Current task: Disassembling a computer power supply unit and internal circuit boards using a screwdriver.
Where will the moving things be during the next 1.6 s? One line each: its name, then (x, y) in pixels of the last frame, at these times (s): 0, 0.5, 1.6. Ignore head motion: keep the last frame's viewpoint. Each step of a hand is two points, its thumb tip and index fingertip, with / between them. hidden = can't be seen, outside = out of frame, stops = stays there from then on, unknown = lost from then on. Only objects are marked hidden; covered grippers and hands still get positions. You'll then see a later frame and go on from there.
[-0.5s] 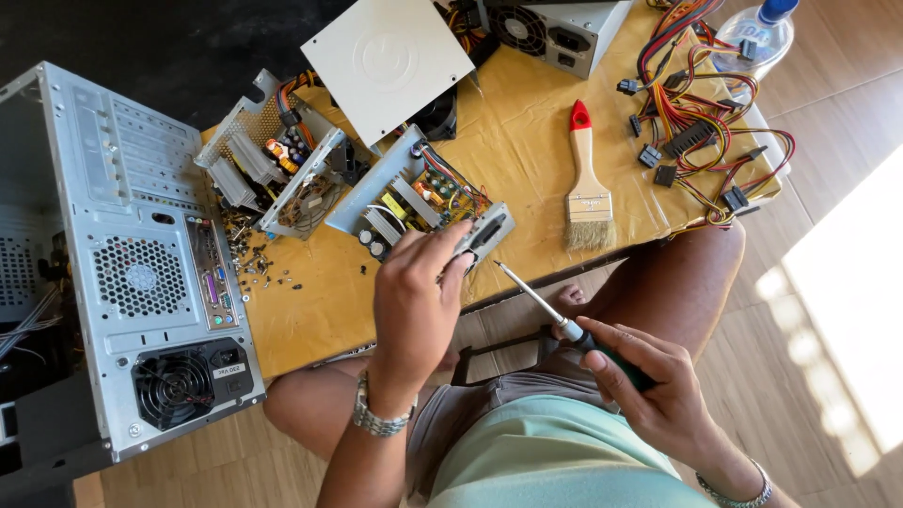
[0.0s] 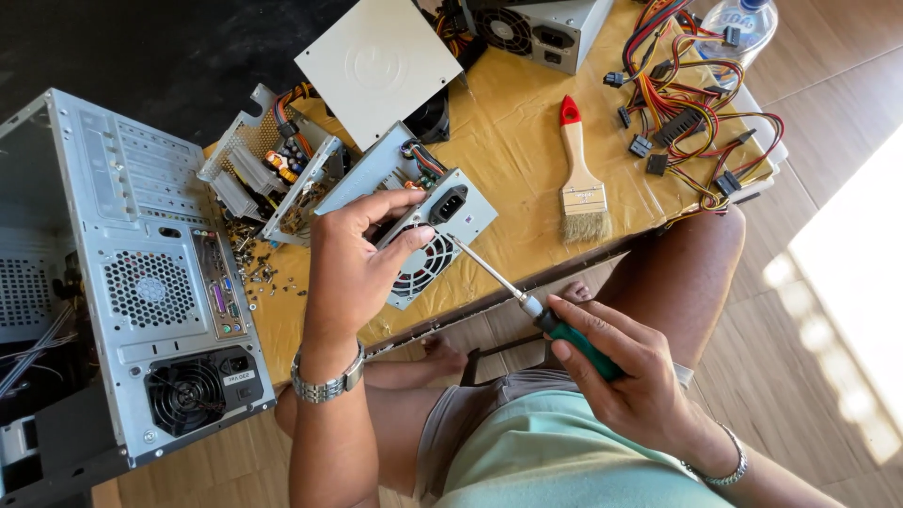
left hand: (429, 231)/(426, 194) (441, 224)/(422, 196) (455, 237)/(441, 209)

